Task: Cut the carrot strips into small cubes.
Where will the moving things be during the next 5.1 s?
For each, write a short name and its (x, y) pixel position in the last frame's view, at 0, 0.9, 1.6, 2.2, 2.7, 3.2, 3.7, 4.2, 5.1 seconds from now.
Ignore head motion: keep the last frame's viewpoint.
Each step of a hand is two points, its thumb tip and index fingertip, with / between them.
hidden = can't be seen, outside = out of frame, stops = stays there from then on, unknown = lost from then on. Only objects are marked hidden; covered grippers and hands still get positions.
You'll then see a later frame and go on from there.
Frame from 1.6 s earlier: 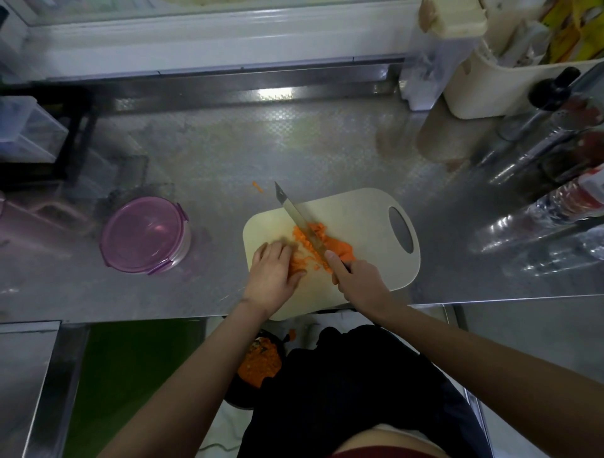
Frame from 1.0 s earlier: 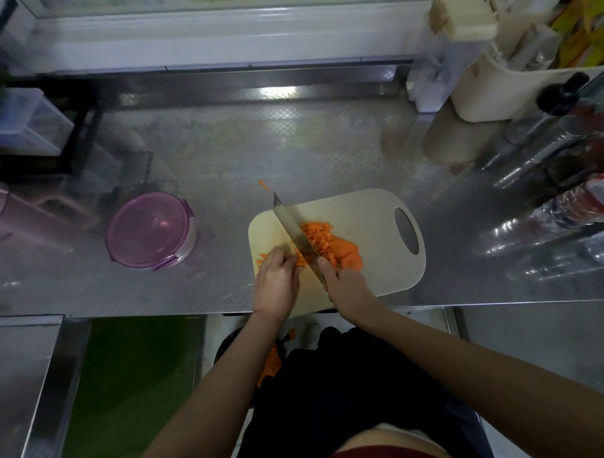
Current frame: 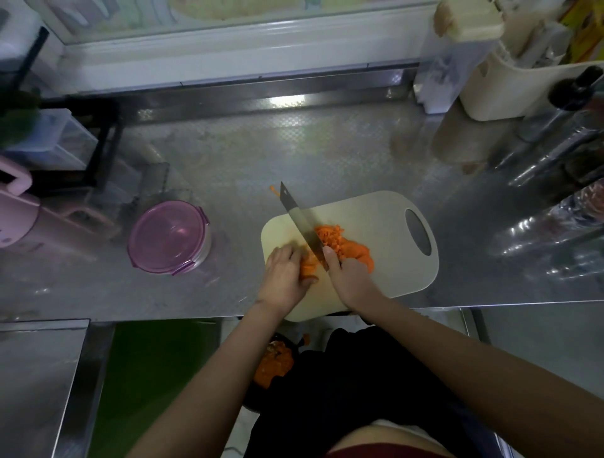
kitchen knife: (307, 229) (300, 248) (301, 239) (298, 248) (307, 234) (304, 241) (299, 252) (294, 244) (305, 241)
left hand: (314, 276)/(304, 252) (301, 278)/(301, 271) (309, 272)/(300, 257) (299, 275)/(300, 269) (302, 272)/(300, 264) (305, 269)/(295, 253) (297, 276)/(295, 268) (298, 277)/(295, 269) (304, 270)/(294, 252)
right hand: (327, 246)/(327, 274) (313, 265)/(322, 286) (322, 258)/(326, 291) (313, 268)/(319, 283) (325, 250)/(328, 278) (323, 257)/(326, 291) (319, 267)/(320, 291) (311, 256)/(317, 278) (323, 256)/(330, 294)

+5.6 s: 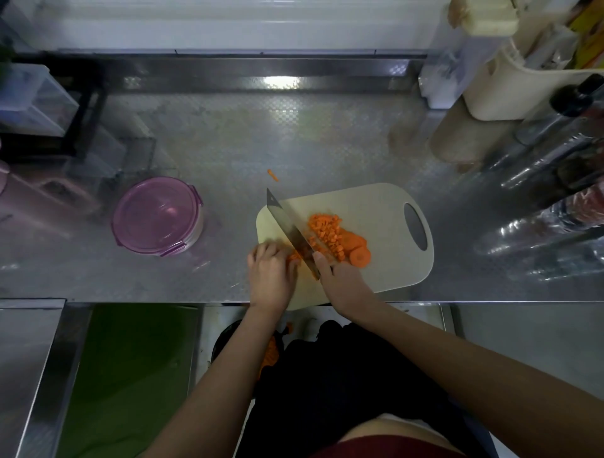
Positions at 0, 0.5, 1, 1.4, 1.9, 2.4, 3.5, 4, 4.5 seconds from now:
kitchen knife: (298, 239) (290, 238) (303, 224) (307, 224) (304, 233) (308, 231) (297, 244) (297, 240) (294, 239)
left hand: (294, 257)/(290, 251) (291, 270)/(287, 266) (298, 260)/(293, 250) (298, 256)/(281, 230) (297, 271)/(292, 249) (301, 244)/(296, 236) (291, 264)/(289, 259) (290, 265)/(290, 260) (295, 262)/(287, 253)
right hand: (317, 249)/(316, 281) (306, 253)/(308, 260) (322, 242)/(324, 269) (327, 239)/(325, 268) (324, 250)/(329, 286) (326, 247)/(331, 284) (318, 256)/(314, 274) (317, 251)/(318, 277) (314, 252)/(319, 284)

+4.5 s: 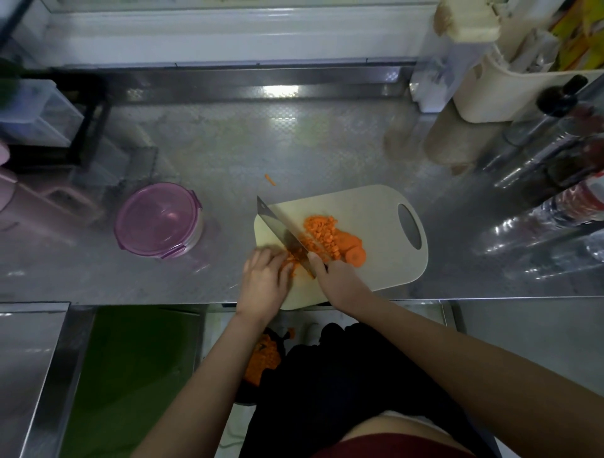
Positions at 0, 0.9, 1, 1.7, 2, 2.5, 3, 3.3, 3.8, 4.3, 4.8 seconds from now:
kitchen knife: (290, 240) (295, 238) (295, 237) (299, 243) (293, 243) (294, 230) (301, 233) (296, 243) (289, 244) (300, 230) (304, 234)
left hand: (291, 262)/(284, 254) (301, 264)/(283, 234) (300, 260)/(289, 239) (291, 262)/(292, 261) (287, 264)/(291, 262) (290, 262)/(292, 259) (292, 258)/(286, 245) (288, 264)/(287, 257) (286, 265)/(286, 261) (290, 261)/(290, 255) (301, 275)/(287, 245)
right hand: (310, 251)/(316, 283) (316, 250)/(323, 273) (314, 249)/(325, 278) (320, 255)/(324, 287) (311, 258)/(321, 285) (313, 244)/(318, 275) (321, 248)/(330, 285) (317, 256)/(323, 283) (303, 257)/(311, 276) (319, 244)/(325, 279) (328, 248)/(331, 283)

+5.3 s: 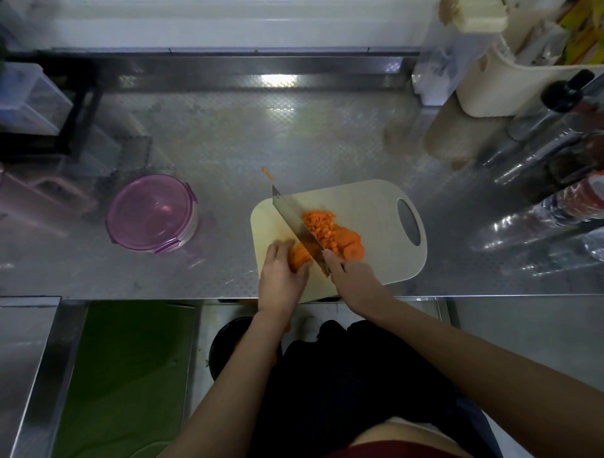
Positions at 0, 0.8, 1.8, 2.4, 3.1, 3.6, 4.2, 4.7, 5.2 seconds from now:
kitchen knife: (304, 234) (295, 239) (302, 245) (290, 244) (301, 226) (295, 243) (289, 251) (291, 237) (301, 233)
left hand: (308, 260)/(292, 238) (296, 255)/(295, 255) (293, 261)/(293, 257) (288, 261)/(291, 261) (285, 260)/(293, 246) (297, 272)/(284, 248) (285, 267)/(286, 262) (289, 269)/(286, 263) (300, 271)/(288, 253)
right hand: (324, 249)/(332, 286) (312, 254)/(321, 281) (326, 259)/(331, 288) (309, 260)/(324, 286) (325, 239)/(328, 261) (316, 253)/(326, 284) (306, 266)/(321, 293) (313, 246)/(322, 275) (324, 244)/(330, 267)

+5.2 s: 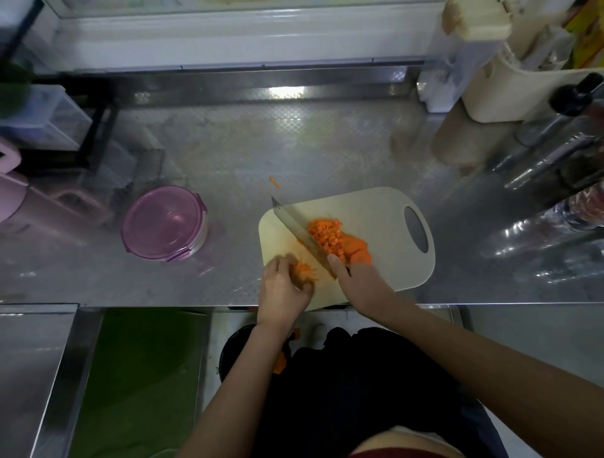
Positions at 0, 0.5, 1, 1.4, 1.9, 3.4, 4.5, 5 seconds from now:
kitchen knife: (308, 241) (313, 243) (304, 253) (299, 246) (307, 240) (309, 232) (299, 244) (297, 250)
left hand: (307, 279)/(295, 260) (302, 269)/(296, 260) (299, 271)/(297, 267) (299, 272)/(297, 268) (288, 275)/(296, 251) (290, 275)/(303, 262) (298, 271)/(296, 264) (299, 275)/(299, 270)
right hand: (330, 252)/(336, 275) (336, 256)/(345, 293) (322, 270)/(326, 301) (316, 259)/(322, 284) (327, 254)/(337, 290) (330, 245)/(332, 269) (322, 259)/(333, 291) (316, 265)/(319, 280)

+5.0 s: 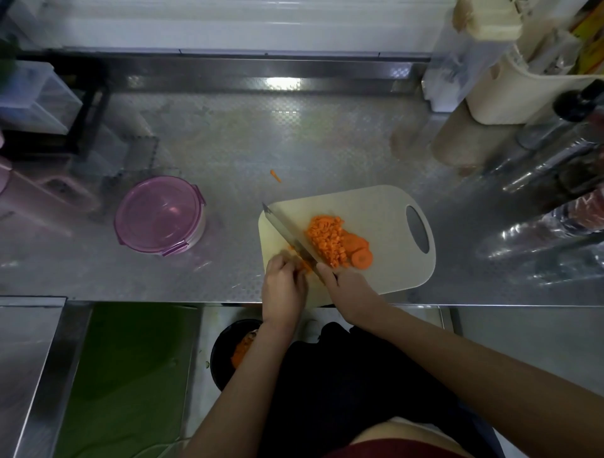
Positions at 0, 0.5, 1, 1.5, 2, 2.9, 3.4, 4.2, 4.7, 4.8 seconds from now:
kitchen knife: (298, 246) (303, 232) (302, 240) (292, 242) (305, 232) (300, 242) (304, 231) (288, 240) (303, 239) (299, 243)
right hand: (319, 262)/(320, 277) (326, 248)/(327, 271) (325, 256)/(340, 292) (313, 256)/(323, 290) (326, 247)/(340, 284) (316, 261)/(322, 286) (323, 249)/(333, 282) (309, 258)/(312, 280) (322, 256)/(335, 288) (319, 260)/(330, 289)

